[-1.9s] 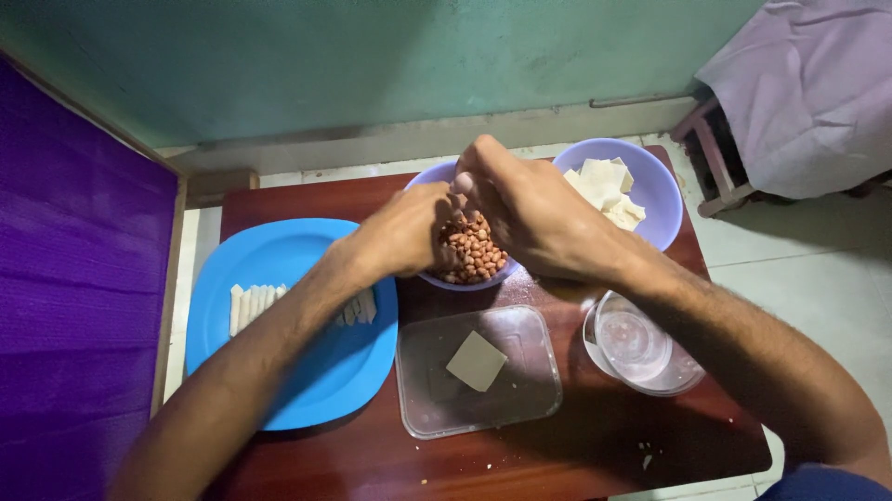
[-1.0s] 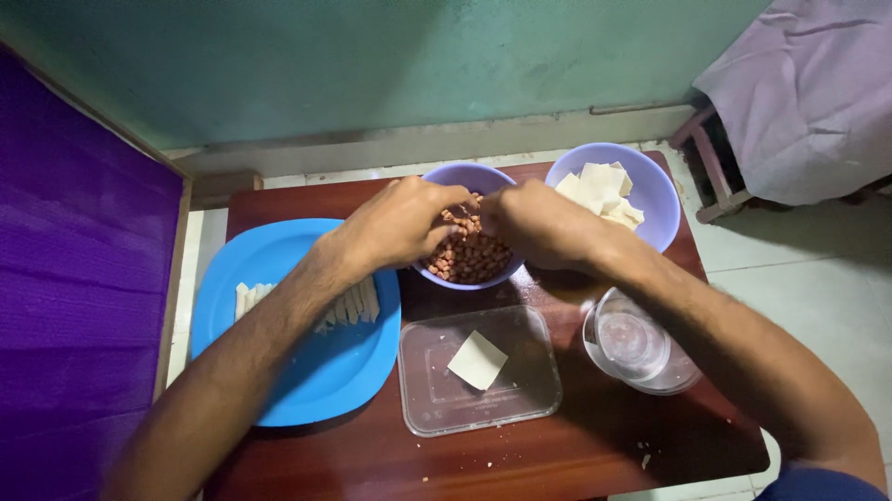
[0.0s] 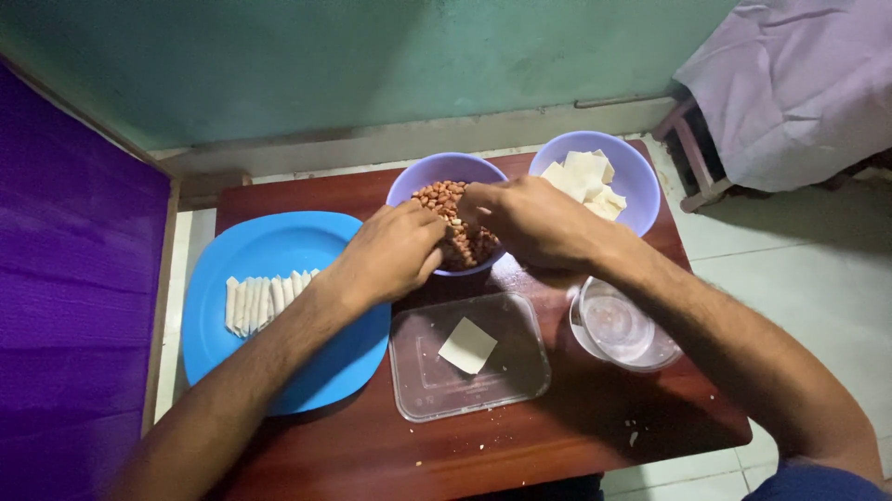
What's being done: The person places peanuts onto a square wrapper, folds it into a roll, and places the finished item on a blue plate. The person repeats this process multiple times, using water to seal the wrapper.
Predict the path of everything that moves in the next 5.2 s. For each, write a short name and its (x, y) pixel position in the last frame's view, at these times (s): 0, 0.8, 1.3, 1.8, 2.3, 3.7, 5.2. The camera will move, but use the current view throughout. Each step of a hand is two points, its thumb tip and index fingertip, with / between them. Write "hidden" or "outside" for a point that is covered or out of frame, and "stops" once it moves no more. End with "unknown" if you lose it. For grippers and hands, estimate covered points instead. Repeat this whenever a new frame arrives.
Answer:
left hand: (436, 252)/(439, 240) (464, 249)/(462, 243) (474, 392)/(467, 379) (473, 381)/(473, 375) (466, 379)/(466, 375) (466, 376)/(466, 374) (462, 365)/(464, 361)
right hand: (482, 218)/(463, 217) (505, 233)/(491, 226) (506, 328)/(491, 316) (483, 368)/(478, 361) (486, 378)/(471, 368) (478, 378)/(473, 372) (476, 374)/(470, 364)

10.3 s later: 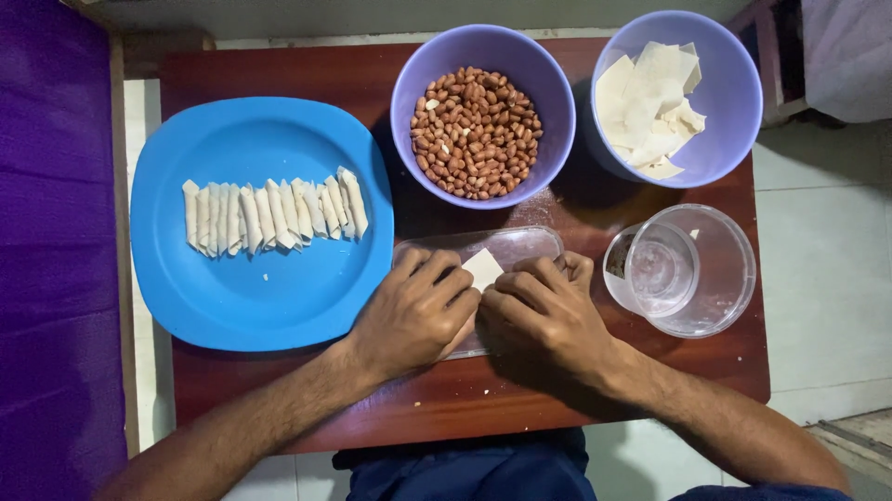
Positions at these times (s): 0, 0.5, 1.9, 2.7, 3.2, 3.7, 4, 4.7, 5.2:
square pastry wrapper: (482, 270) (482, 268) (482, 263) (483, 261) (484, 257) stops
left hand: (482, 300)/(465, 300) (480, 299)/(463, 300) (477, 287)/(460, 292) (473, 284)/(459, 287) (477, 276)/(458, 283) (471, 274)/(461, 278) (473, 269)/(459, 276) (478, 268)/(460, 273) (480, 261)/(464, 267)
right hand: (485, 308)/(475, 301) (482, 304)/(475, 293) (486, 296)/(479, 287) (489, 285)/(482, 278) (490, 281)/(482, 272) (489, 280)/(483, 268) (492, 277)/(484, 266) (493, 273)/(488, 264) (499, 269)/(489, 260)

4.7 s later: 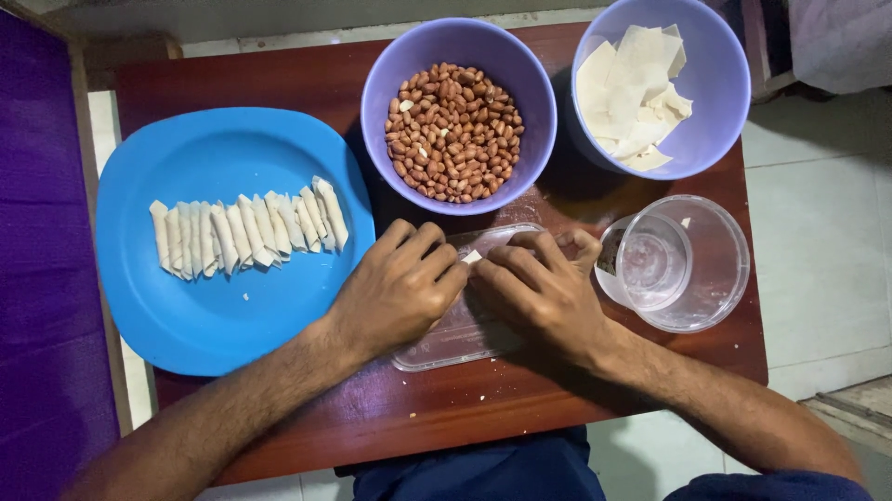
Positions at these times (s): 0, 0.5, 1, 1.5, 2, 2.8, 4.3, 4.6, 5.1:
square pastry wrapper: (471, 257) (472, 256) (472, 252) (467, 265) (461, 280) (500, 388) (517, 363) (522, 358) (507, 363)
left hand: (464, 273)/(447, 279) (466, 266)/(450, 273) (469, 264)/(451, 267) (463, 259)/(455, 261) (485, 318)/(466, 319) (516, 399)/(525, 366) (522, 375)/(532, 359) (526, 370)/(537, 350) (513, 373)/(523, 360)
right hand: (479, 279)/(473, 270) (486, 274)/(475, 266) (482, 270)/(477, 261) (488, 265)/(478, 260) (482, 296)/(490, 272) (509, 404)/(542, 395) (614, 353)/(686, 302) (633, 424)/(681, 426) (569, 410)/(582, 412)

